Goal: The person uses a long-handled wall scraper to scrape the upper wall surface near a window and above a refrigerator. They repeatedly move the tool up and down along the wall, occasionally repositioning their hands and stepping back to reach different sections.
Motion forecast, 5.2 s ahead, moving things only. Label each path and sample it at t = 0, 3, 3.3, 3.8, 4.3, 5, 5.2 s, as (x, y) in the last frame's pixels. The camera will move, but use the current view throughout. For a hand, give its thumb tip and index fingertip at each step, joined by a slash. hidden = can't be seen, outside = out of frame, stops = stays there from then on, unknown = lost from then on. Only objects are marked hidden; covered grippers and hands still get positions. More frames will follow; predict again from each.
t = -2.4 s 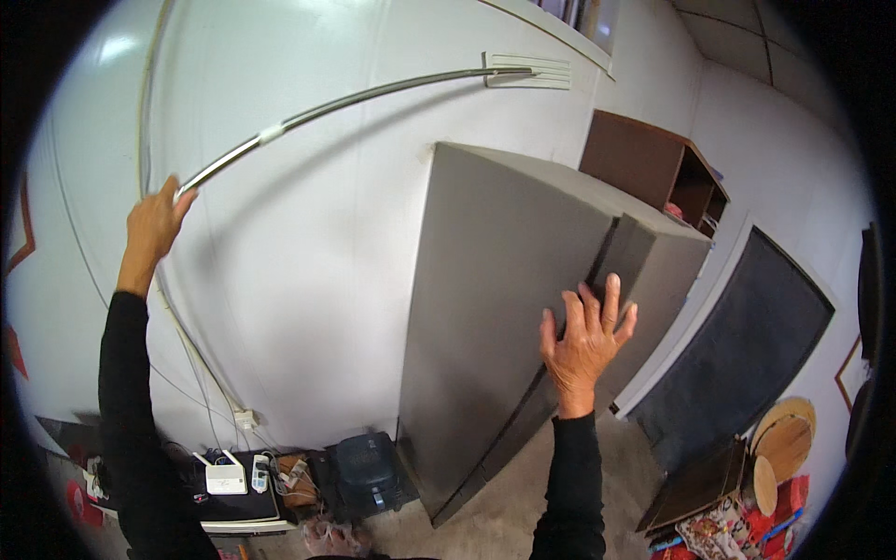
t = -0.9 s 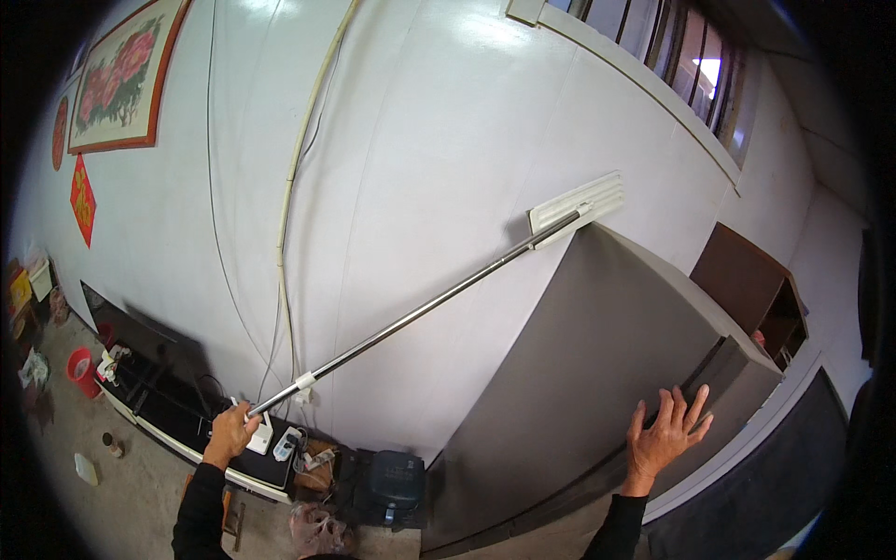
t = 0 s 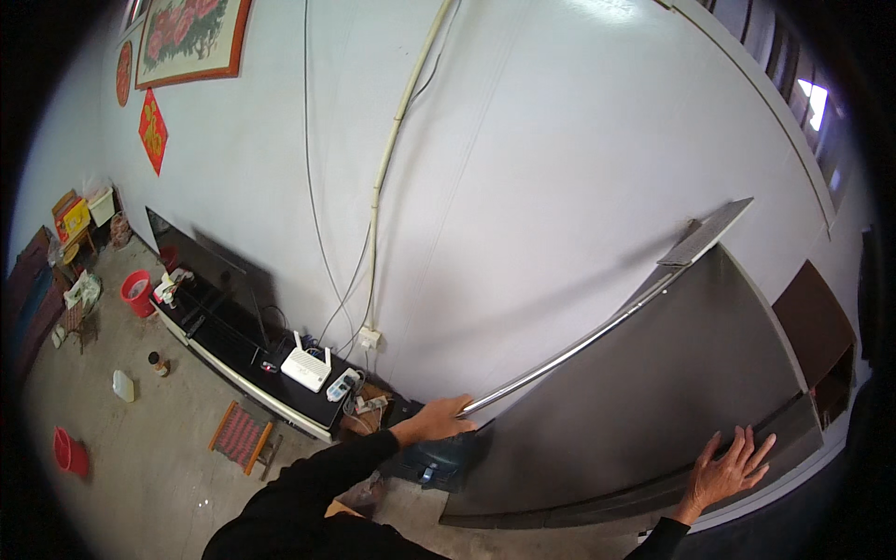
long-handled flat mop (wall scraper) with metal pole and white head: (595, 336) (426, 415) (388, 436) (422, 471) (416, 501) (415, 504) (400, 500)
left hand: (476, 424)/(466, 409) (343, 497)/(328, 499) (349, 522)/(339, 524) outside outside outside (354, 554)/(343, 547)
right hand: (727, 435)/(741, 427) (731, 457)/(746, 440) (658, 473)/(662, 461) (599, 484)/(601, 480) (592, 482)/(595, 480) stops

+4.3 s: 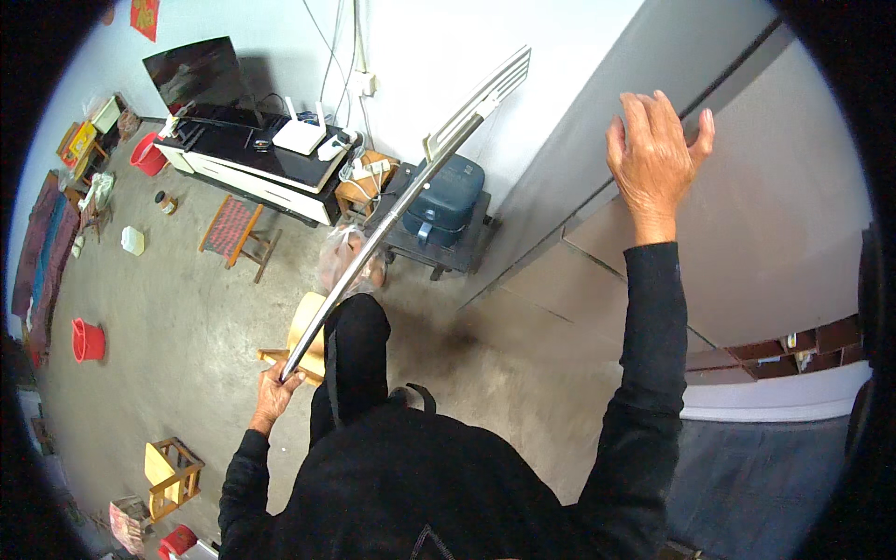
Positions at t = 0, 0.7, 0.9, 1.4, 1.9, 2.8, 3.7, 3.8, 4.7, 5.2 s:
long-handled flat mop (wall scraper) with metal pole and white head: (385, 227) (382, 228) (360, 217) (365, 181) (372, 161) (372, 92) (421, 181) (423, 181) (438, 113) (447, 72)
left hand: (305, 376)/(293, 375) (300, 327)/(288, 318) (289, 297)/(278, 286) (287, 233)/(280, 221) (285, 196)/(281, 185) (284, 96)/(290, 83) (385, 165)/(392, 151) (388, 165)/(396, 151) (327, 138)/(345, 116) (296, 140)/(317, 106)
right hand: (623, 117)/(626, 103) (615, 113)/(621, 100) (614, 116)/(620, 102) (623, 130)/(631, 118) (436, 146)/(431, 154) (435, 98)/(429, 99) (477, 181)/(465, 184) (478, 182)/(466, 185) (486, 112)/(475, 115) (500, 55)/(484, 57)

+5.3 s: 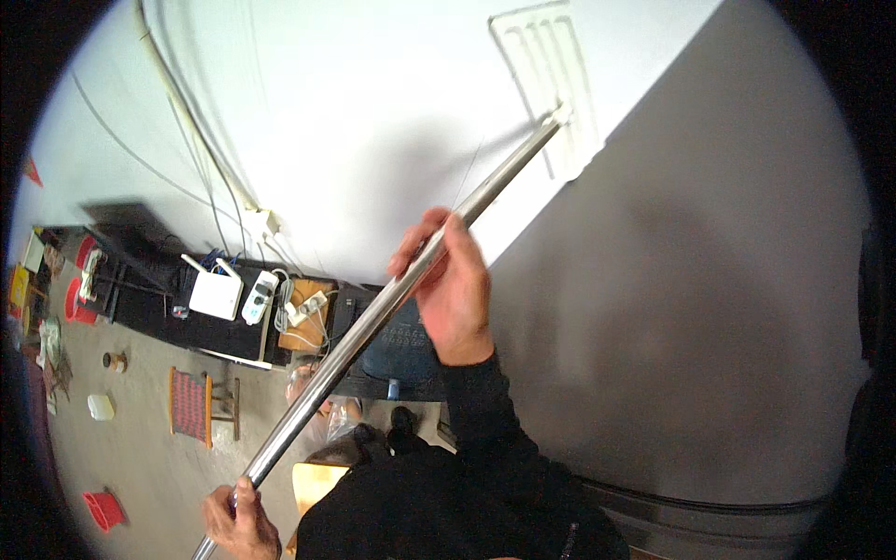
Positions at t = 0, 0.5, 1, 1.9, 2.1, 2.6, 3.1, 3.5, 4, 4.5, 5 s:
long-handled flat mop (wall scraper) with metal pole and white head: (375, 315) (363, 353) (317, 422) (304, 437) (280, 436) (229, 394) (197, 367) (189, 342) (200, 361) (140, 326) (94, 299)
left hand: (243, 492)/(238, 474) (315, 474)/(304, 461) (338, 518)/(306, 494) outside outside outside (349, 534)/(322, 531) (318, 512)/(283, 501) (315, 532)/(285, 520) (271, 488)/(234, 474) (233, 464)/(193, 451)
right hand: (461, 219)/(427, 217) (490, 142)/(443, 135) (308, 293)/(302, 258) (265, 449)/(275, 445) (240, 432)/(252, 431) (182, 343)/(192, 342) (188, 369)/(196, 365) (190, 358)/(201, 359) (197, 382)/(206, 378) (138, 325)/(147, 325) (96, 291)/(106, 292)

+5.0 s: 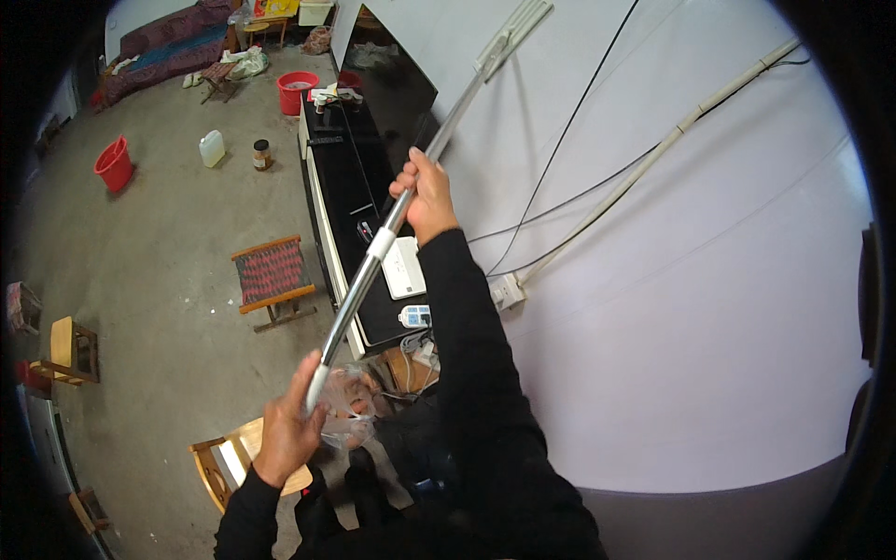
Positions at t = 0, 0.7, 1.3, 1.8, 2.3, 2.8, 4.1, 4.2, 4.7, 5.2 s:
long-handled flat mop (wall scraper) with metal pole and white head: (423, 165) (403, 291) (393, 325) (379, 332) (379, 330) (377, 318) (396, 301) (402, 285) (398, 252) (440, 217)
left hand: (319, 418)/(307, 369) (334, 502)/(319, 456) (312, 537)/(296, 487) (334, 496)/(322, 442) (319, 515)/(305, 462) (302, 509)/(292, 459) (320, 506)/(309, 461) (331, 498)/(317, 451) (362, 437)/(344, 388) (378, 444)/(359, 397)
right hand: (413, 155)/(417, 170) (383, 288)/(393, 295) (369, 337)/(379, 335) (374, 314)/(380, 317) (361, 333)/(368, 336) (355, 323)/(364, 325) (371, 318)/(381, 315) (377, 300)/(387, 298) (380, 259)/(386, 262) (417, 230)/(425, 230)

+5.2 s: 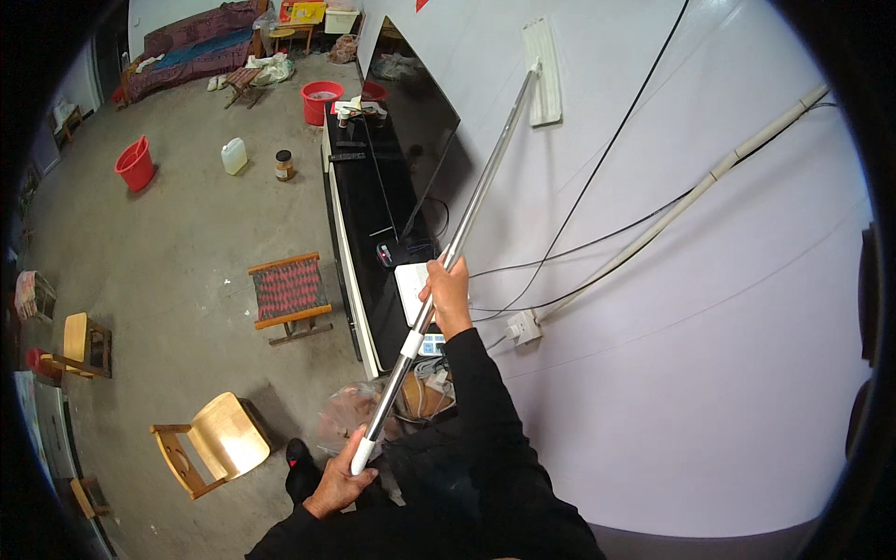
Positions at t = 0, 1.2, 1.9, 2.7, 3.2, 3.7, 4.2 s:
long-handled flat mop (wall scraper) with metal pole and white head: (454, 249) (441, 227) (481, 222) (499, 249) (488, 160) (540, 178) (517, 99)
left hand: (376, 477)/(361, 429) (390, 440)/(375, 381) (491, 222)/(483, 201) (509, 287)/(496, 254) (510, 158)/(500, 153) (565, 189)/(550, 179) (541, 90)/(528, 90)
right hand: (429, 262)/(438, 262) (421, 238)/(430, 240) (441, 320)/(444, 314) (464, 388)/(467, 363) (475, 245)/(478, 238) (515, 331)/(519, 308) (512, 165)/(512, 155)

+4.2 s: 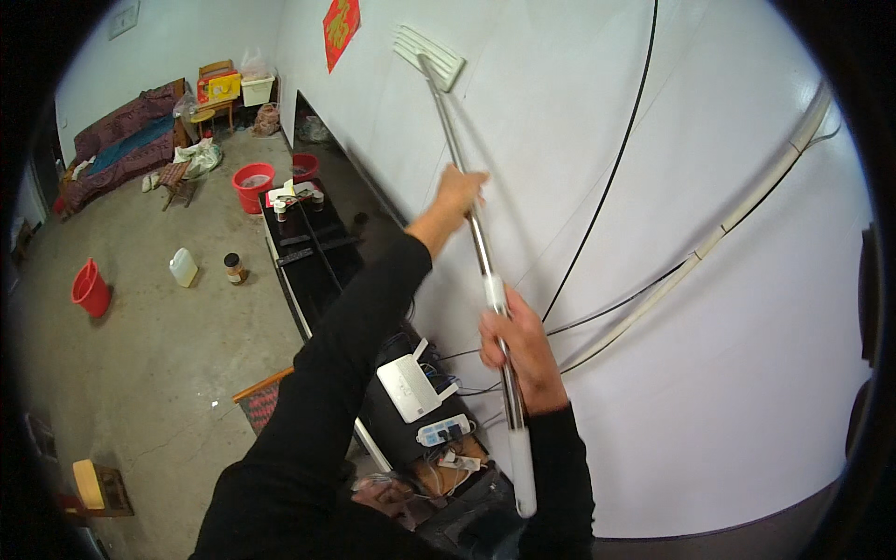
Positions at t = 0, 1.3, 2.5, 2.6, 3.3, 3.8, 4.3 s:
long-handled flat mop (wall scraper) with metal pole and white head: (470, 210) (603, 282) (486, 273) (480, 297) (428, 330) (468, 393) (471, 370)
left hand: (490, 177)/(474, 176) (639, 279)/(606, 251) (505, 270)/(489, 256) (500, 304)/(486, 288) (440, 326)/(432, 318) (488, 405)/(479, 402) (488, 376)/(477, 367)
right hand: (487, 322)/(482, 300) (572, 499)/(590, 441) (495, 415)/(504, 381) (495, 444)/(502, 410) (446, 413)/(446, 391) (490, 511)/(496, 484) (487, 482)/(497, 461)

